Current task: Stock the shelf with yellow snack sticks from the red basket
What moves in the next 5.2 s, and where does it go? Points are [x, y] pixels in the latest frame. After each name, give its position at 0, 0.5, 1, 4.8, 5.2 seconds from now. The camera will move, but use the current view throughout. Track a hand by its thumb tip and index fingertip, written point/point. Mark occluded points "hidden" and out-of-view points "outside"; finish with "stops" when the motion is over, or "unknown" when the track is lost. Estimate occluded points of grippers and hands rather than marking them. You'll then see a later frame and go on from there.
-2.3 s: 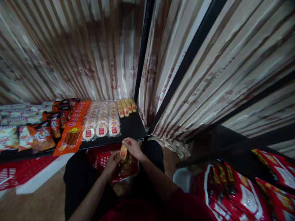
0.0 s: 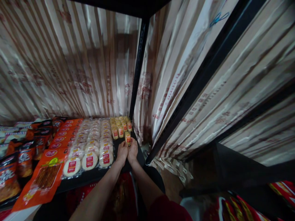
yellow snack stick packet: [128, 138] [128, 131] stops
left hand: [127, 143]/[127, 142] [127, 137]/[128, 136] [127, 138]/[127, 135] [112, 190]/[111, 182] [111, 188]/[111, 184]
right hand: [129, 144]/[130, 139] [129, 137]/[131, 132] [129, 137]/[128, 133] [118, 185]/[114, 185] [120, 188]/[116, 185]

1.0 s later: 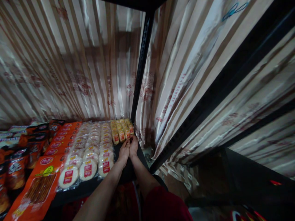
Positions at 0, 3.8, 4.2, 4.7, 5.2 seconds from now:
yellow snack stick packet: hidden [111, 194] [113, 198] [114, 203] [115, 206]
left hand: [128, 143]/[129, 139] [112, 201]/[111, 192] [111, 200]/[111, 195] [109, 204]/[108, 197] [107, 207]/[109, 200]
right hand: [130, 141]/[130, 137] [119, 196]/[115, 196] [121, 199]/[116, 196] [122, 203]/[118, 200] [120, 211]/[120, 201]

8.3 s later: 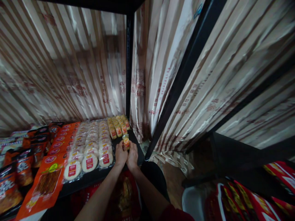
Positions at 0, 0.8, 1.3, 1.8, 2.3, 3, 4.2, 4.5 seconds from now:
yellow snack stick packet: [126, 141] [130, 131] [130, 128] stops
left hand: [124, 147]/[125, 141] [129, 138]/[129, 133] [130, 135]/[130, 130] [127, 137]/[128, 132] [126, 138]/[128, 133] [125, 139]/[127, 134] [128, 139]/[130, 135] [127, 143]/[131, 139]
right hand: [129, 148]/[129, 141] [131, 137]/[131, 132] [131, 137]/[130, 131] [130, 138]/[128, 129] [130, 138]/[128, 130] [129, 138]/[128, 129] [129, 138]/[128, 131] [128, 141]/[125, 135]

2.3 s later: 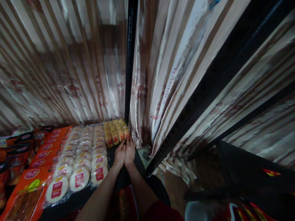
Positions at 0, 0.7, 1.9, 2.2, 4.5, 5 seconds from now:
left hand: [124, 146]/[126, 141] [123, 147]/[124, 141] [125, 148]/[128, 143] [125, 153]/[129, 149] unknown
right hand: [128, 147]/[127, 137] [127, 147]/[126, 136] [127, 146]/[126, 138] [126, 150]/[123, 143] unknown

